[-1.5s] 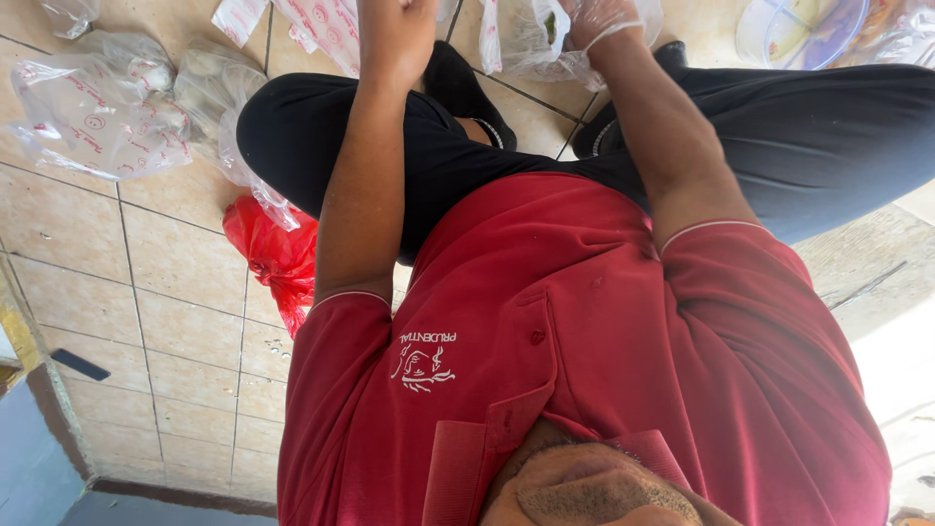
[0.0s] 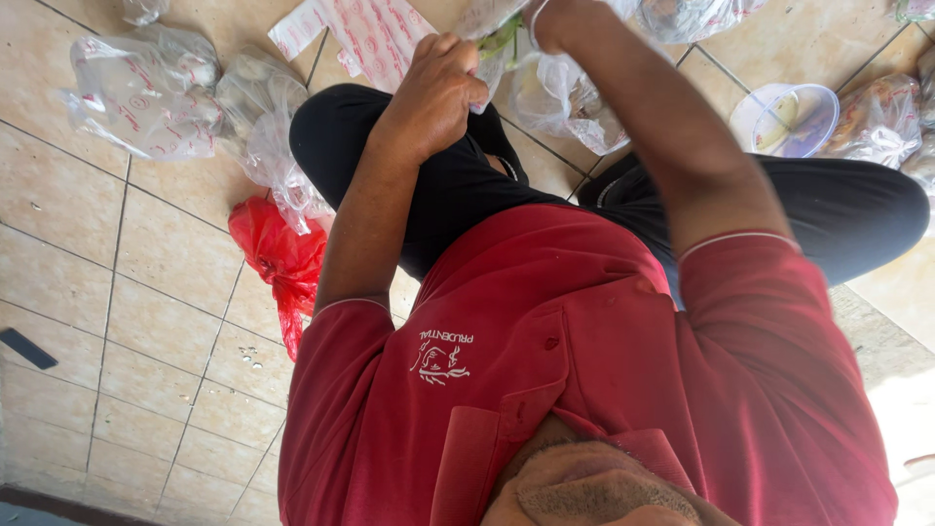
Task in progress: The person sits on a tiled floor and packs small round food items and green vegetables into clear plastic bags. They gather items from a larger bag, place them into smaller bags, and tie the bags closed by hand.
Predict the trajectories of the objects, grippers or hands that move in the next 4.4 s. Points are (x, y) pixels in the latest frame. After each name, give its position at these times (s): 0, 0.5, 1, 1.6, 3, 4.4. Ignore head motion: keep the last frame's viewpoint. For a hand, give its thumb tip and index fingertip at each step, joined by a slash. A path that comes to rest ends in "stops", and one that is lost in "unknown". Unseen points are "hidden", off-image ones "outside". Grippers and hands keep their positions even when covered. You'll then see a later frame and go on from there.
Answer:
small clear plastic bag: (488, 37) (491, 46) (497, 72) (490, 60) (522, 20) (501, 69)
bunch of green vegetables: (501, 37) (487, 39) (500, 67) (499, 50) (519, 16) (501, 74)
left hand: (467, 93)/(482, 106) (449, 94)/(463, 96) (472, 128)/(485, 136) (476, 119)/(490, 122) (486, 66)/(506, 53) (436, 80)/(425, 74)

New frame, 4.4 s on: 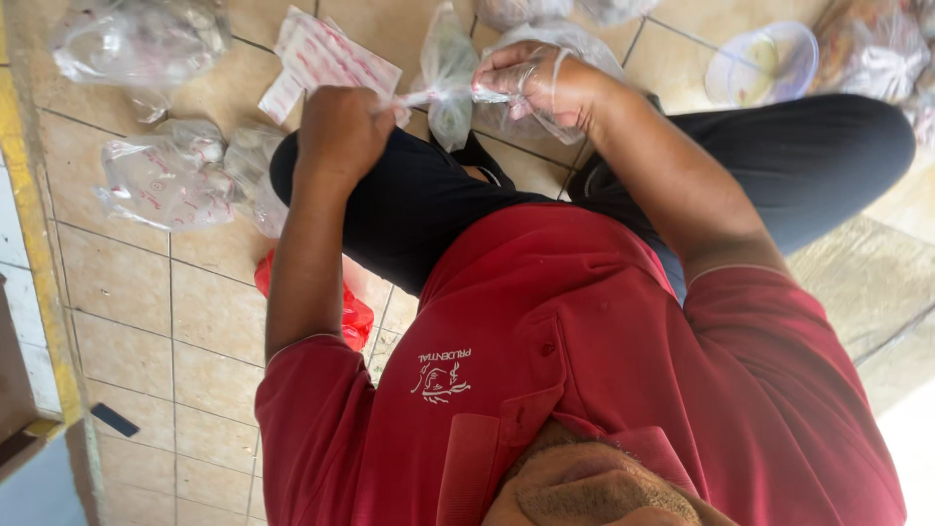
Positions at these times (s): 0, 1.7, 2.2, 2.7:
large open clear bag of food and greens: (552, 76) (552, 76) (552, 76) (549, 98)

